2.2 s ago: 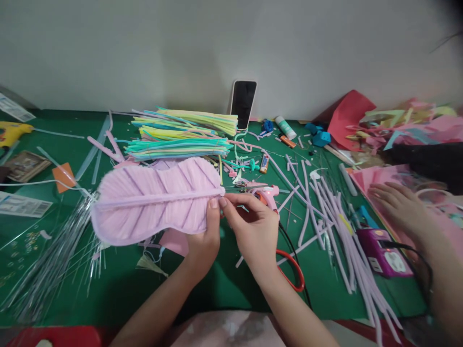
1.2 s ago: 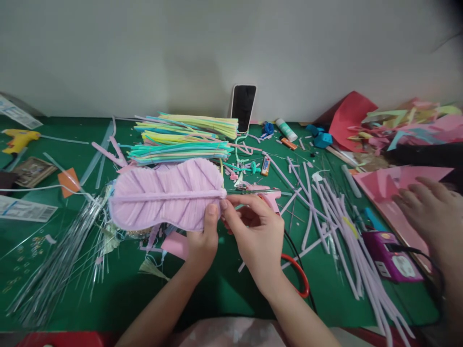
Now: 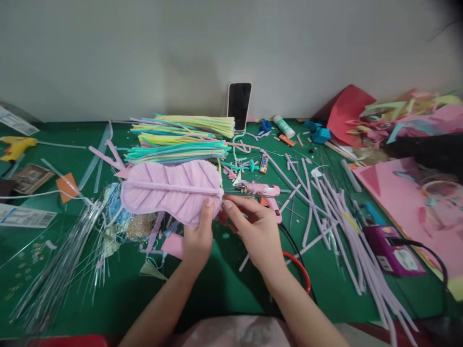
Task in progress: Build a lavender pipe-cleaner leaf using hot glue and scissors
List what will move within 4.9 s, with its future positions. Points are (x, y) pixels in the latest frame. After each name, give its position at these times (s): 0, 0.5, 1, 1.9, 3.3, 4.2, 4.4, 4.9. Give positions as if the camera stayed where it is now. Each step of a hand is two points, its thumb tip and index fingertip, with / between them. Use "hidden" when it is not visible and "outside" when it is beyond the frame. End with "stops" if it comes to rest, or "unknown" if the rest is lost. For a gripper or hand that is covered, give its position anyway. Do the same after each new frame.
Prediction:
lavender pipe-cleaner leaf: (172, 190) (173, 190) (171, 194) (209, 186) (206, 195) (221, 194) (215, 202) (185, 188)
right hand: (225, 203)/(219, 199) (222, 203)/(223, 203) (222, 200)/(224, 203) (251, 184)/(244, 193) (248, 224)/(235, 204) (231, 223)/(225, 218) (225, 228)/(221, 225) (267, 224)/(262, 220)

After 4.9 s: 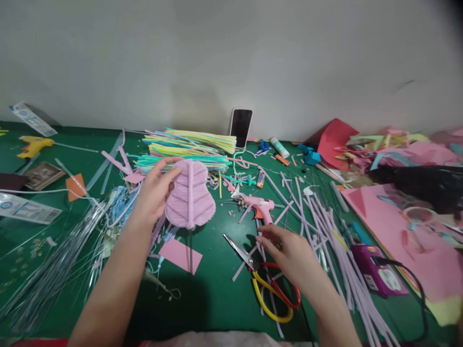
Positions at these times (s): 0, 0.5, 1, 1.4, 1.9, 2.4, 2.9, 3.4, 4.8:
lavender pipe-cleaner leaf: (190, 195) (190, 186) (196, 192) (197, 193) (199, 200) (198, 201) (202, 209) (206, 214) (210, 213)
long lavender pipe cleaner: hidden hidden (274, 233) (299, 227) (258, 218) (262, 179) (256, 177) (258, 175) (257, 164)
left hand: (184, 168)/(183, 160) (186, 156)/(184, 152) (194, 164)/(192, 159) (195, 163)/(195, 160) (199, 170)/(201, 166) (205, 169)/(201, 168) (208, 168)/(212, 172) (212, 174)/(217, 177) (219, 177)/(216, 177)
right hand: (261, 234)/(257, 231) (277, 243)/(276, 248) (270, 238)/(272, 243) (292, 228)/(294, 236) (279, 208)/(278, 212) (268, 190)/(266, 189) (262, 177)/(258, 177) (265, 173)/(262, 175) (256, 169)/(252, 163)

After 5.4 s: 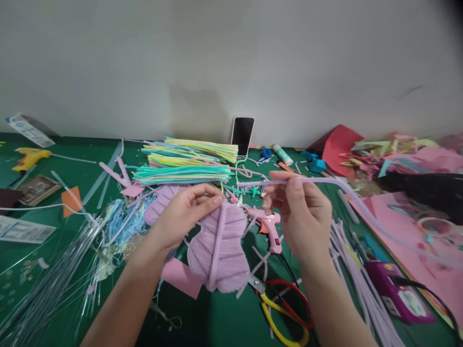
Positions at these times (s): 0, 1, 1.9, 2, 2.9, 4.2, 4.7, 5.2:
long lavender pipe cleaner: (340, 184) (296, 206) (290, 213) (291, 209) (268, 281) (243, 278) (242, 278) (239, 276)
left hand: (228, 198)/(225, 202) (232, 208)/(233, 201) (227, 204)/(223, 205) (228, 204)/(224, 206) (222, 205)/(217, 206) stops
right hand: (291, 178)/(269, 176) (269, 200)/(258, 201) (245, 207)/(241, 206) (246, 203)/(242, 202) (243, 226)/(229, 210) (242, 232)/(238, 222) (241, 231)/(235, 221) (240, 230)/(234, 221)

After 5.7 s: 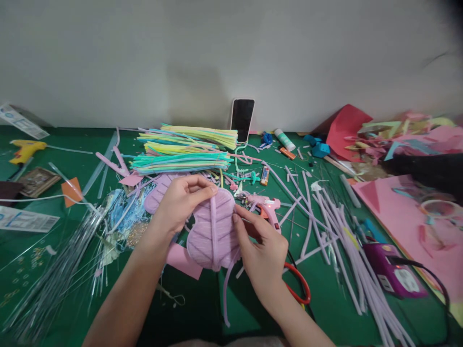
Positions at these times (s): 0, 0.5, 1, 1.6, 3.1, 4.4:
lavender pipe-cleaner leaf: (214, 229) (215, 229) (217, 232) (205, 228) (225, 230) (225, 231)
pink hot glue gun: (267, 205) (267, 205) (267, 205) (265, 205) (263, 168) (265, 169)
long lavender pipe cleaner: (234, 260) (235, 260) (262, 275) (231, 288) stops
left hand: (223, 190)/(217, 191) (224, 191)/(218, 190) (220, 212)/(215, 191) (204, 205)/(203, 196) (226, 233)/(223, 206) (227, 234)/(224, 206)
right hand: (239, 217)/(233, 209) (238, 215)/(234, 207) (257, 241)/(252, 232) (257, 213)/(273, 213) (268, 184)/(284, 188) (270, 185)/(287, 190)

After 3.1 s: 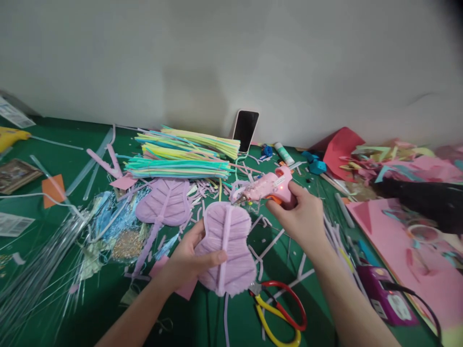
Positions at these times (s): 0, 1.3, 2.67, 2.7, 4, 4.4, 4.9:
pink hot glue gun: (271, 185) (273, 187) (283, 190) (283, 190) (289, 193) (293, 197) (292, 197)
right hand: (271, 201)/(288, 207) (274, 202)/(292, 209) (282, 204)/(302, 214) (283, 204)/(302, 214) (285, 207)/(307, 220) (290, 210)/(311, 222) (285, 210)/(301, 221)

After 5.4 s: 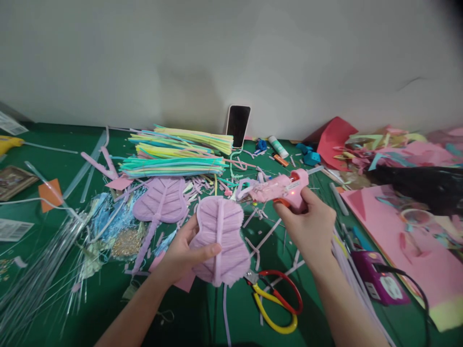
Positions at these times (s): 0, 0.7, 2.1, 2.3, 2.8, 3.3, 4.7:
lavender pipe-cleaner leaf: (219, 241) (218, 239) (216, 239) (215, 238) (215, 238) (215, 238) (211, 252)
pink hot glue gun: (283, 188) (285, 192) (284, 218) (282, 218) (281, 216) (280, 220) (289, 220)
long lavender pipe cleaner: (225, 305) (225, 305) (225, 305) (225, 305) (225, 305) (225, 305) (302, 252)
left hand: (221, 245)/(215, 212) (222, 244)/(214, 207) (218, 242)/(212, 211) (217, 242)/(211, 211) (217, 242)/(211, 211) (220, 242)/(211, 211) (216, 220)/(208, 191)
right hand: (278, 202)/(295, 212) (281, 204)/(303, 218) (267, 225)/(278, 229) (266, 228)/(273, 231) (267, 227)/(278, 237) (267, 232)/(278, 242) (263, 201)/(258, 202)

